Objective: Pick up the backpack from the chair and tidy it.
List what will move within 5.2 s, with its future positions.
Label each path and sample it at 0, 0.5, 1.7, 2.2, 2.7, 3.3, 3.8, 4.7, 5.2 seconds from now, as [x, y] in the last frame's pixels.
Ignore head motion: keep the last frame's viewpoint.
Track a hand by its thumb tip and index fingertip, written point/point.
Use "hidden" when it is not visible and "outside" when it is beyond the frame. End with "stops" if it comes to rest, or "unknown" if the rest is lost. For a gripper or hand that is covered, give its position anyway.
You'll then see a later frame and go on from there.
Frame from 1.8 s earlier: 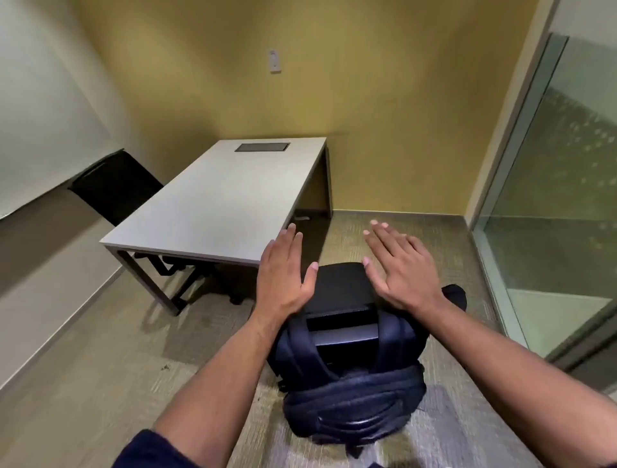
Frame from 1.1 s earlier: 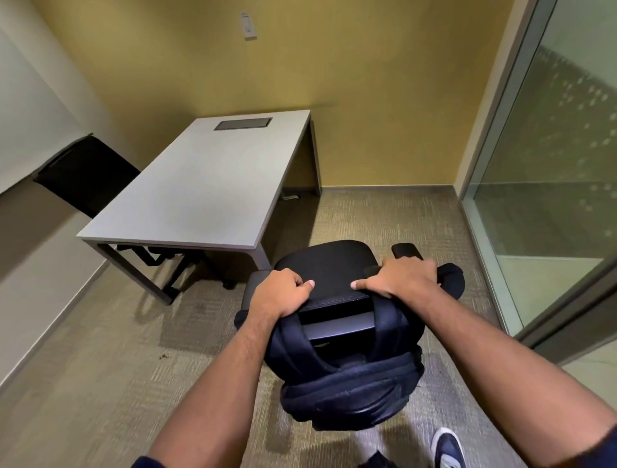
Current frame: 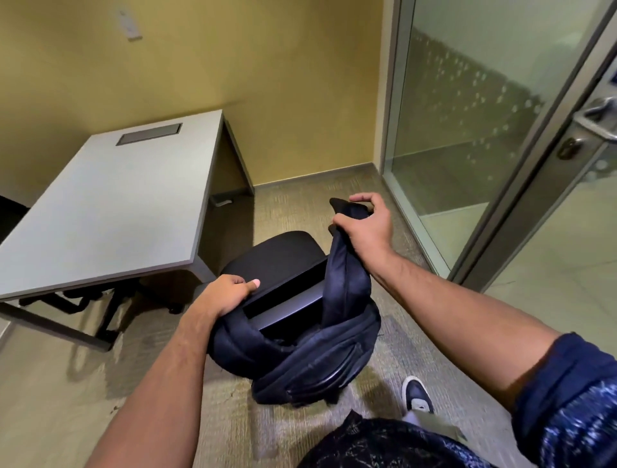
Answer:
black backpack with red trim: [313, 349] [315, 348] hidden hidden hidden [347, 344] [351, 354] [417, 313] [431, 313]
right hand: [334, 221]/[351, 201] [359, 216]/[385, 201] unknown

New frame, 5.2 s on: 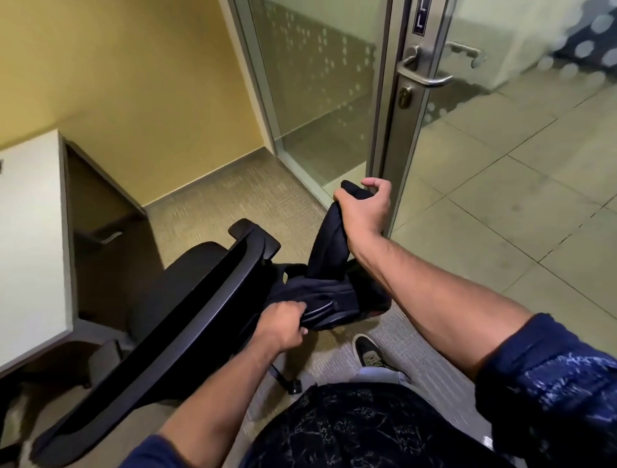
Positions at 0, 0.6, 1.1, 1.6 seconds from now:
black backpack with red trim: [330, 294] [329, 315] [329, 301] [325, 293]
left hand: [308, 328]/[301, 314] [346, 279]/[326, 282] [334, 263]/[321, 263] [333, 240]/[322, 238]
right hand: [339, 190]/[363, 181] [319, 235]/[317, 212] [335, 264]/[318, 258] [336, 232]/[304, 222]

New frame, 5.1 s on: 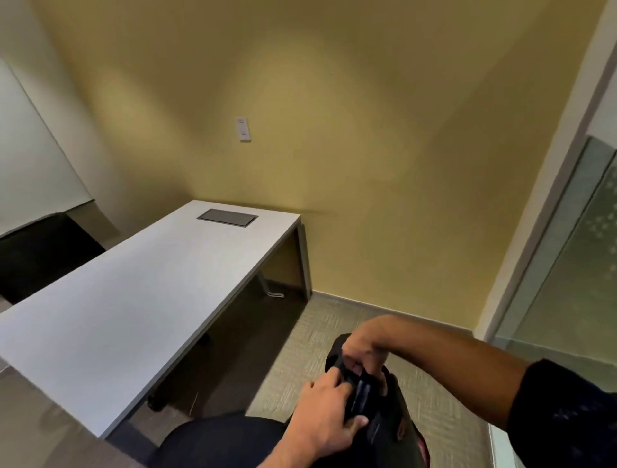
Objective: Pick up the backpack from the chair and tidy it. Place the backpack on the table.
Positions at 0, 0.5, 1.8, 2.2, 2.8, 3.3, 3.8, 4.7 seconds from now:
black backpack with red trim: [371, 425] [372, 350] [389, 279] [364, 246] [312, 202] [273, 179] [246, 190] [250, 193]
left hand: [366, 418]/[350, 394] [381, 311]/[368, 303] [388, 229]/[380, 220] [347, 202]/[345, 195] [297, 156]/[299, 149] [259, 138]/[254, 133] [241, 154]/[235, 149] [216, 146]/[213, 157]
right hand: [388, 388]/[373, 373] [384, 309]/[376, 295] [395, 230]/[394, 221] [350, 203]/[354, 195] [300, 157]/[305, 151] [260, 138]/[262, 133] [241, 153]/[239, 146] [231, 155]/[229, 140]

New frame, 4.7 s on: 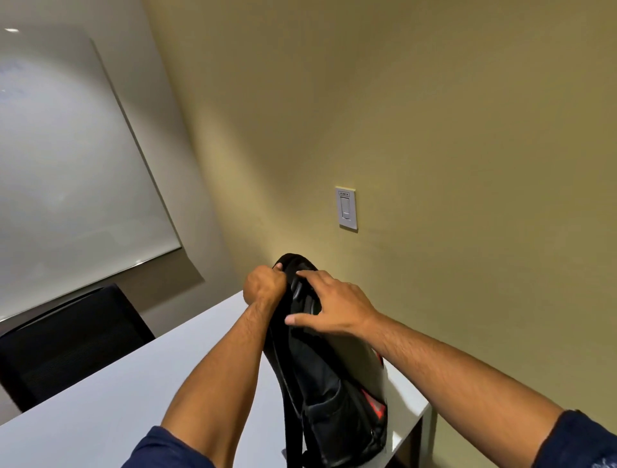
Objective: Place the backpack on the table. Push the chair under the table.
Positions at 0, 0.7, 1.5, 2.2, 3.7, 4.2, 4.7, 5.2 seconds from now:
black backpack with red trim: [328, 371] [347, 348] [353, 335] [286, 411] stops
left hand: [277, 265]/[269, 282] [337, 258]/[328, 249] [367, 306]/[369, 273] [348, 327]/[338, 293] outside unknown
right hand: [288, 316]/[299, 266] [370, 291]/[351, 253] [399, 292]/[381, 254] [376, 323]/[378, 289] outside outside unknown

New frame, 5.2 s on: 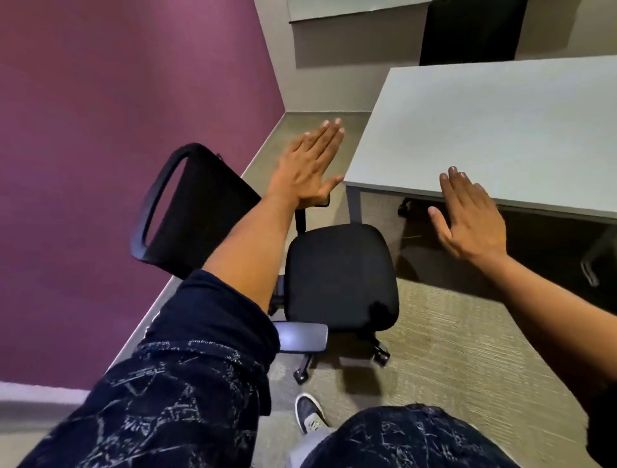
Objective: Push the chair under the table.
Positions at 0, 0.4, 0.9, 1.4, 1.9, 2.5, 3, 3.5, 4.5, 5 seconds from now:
black office chair: [299, 270] [299, 270] [299, 270] [299, 270] [282, 283] [286, 276] [290, 276] [292, 271] [295, 278] [307, 287]
left hand: [343, 172]/[338, 128] [237, 152]/[234, 113] [217, 169]/[213, 138] [196, 145]/[197, 121] [214, 155]/[220, 146] [217, 163]/[224, 157] [197, 166]/[220, 171] [156, 200]/[197, 192] [154, 218]/[182, 212] [170, 222]/[197, 211]
right hand: [432, 208]/[448, 175] [309, 206]/[319, 176] [265, 214]/[267, 187] [222, 180]/[227, 159] [180, 189]/[207, 173] [182, 198]/[206, 175] [186, 199]/[209, 197] [186, 200]/[196, 208] [158, 207]/[186, 225] [154, 228]/[200, 224]

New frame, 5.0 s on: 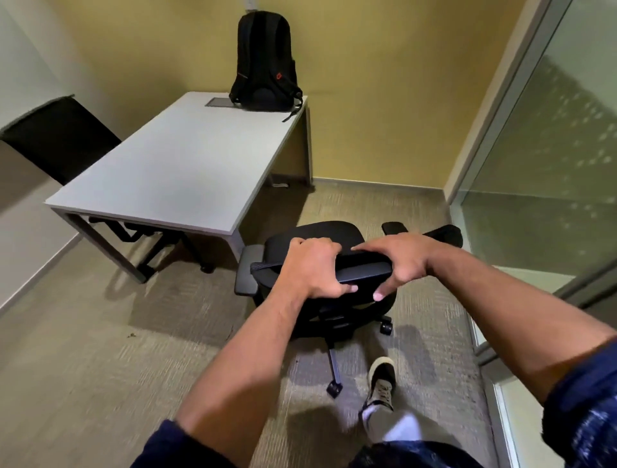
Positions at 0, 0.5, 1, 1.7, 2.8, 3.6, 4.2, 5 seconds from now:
black office chair: [333, 280] [335, 254] [341, 229] [348, 178] [336, 152] [340, 136] [324, 129] [301, 126]
left hand: [356, 287]/[335, 259] [359, 250]/[341, 231] [367, 213]/[350, 197] [367, 154]/[352, 144] [374, 114]/[362, 118] [374, 101]/[355, 105] [352, 99]/[330, 105] [312, 99]/[302, 99]
right hand: [373, 296]/[353, 250] [385, 244]/[359, 224] [387, 204]/[364, 189] [374, 148]/[366, 141] [378, 108]/[359, 108] [382, 88]/[361, 94] [352, 84]/[332, 92] [316, 91]/[299, 98]

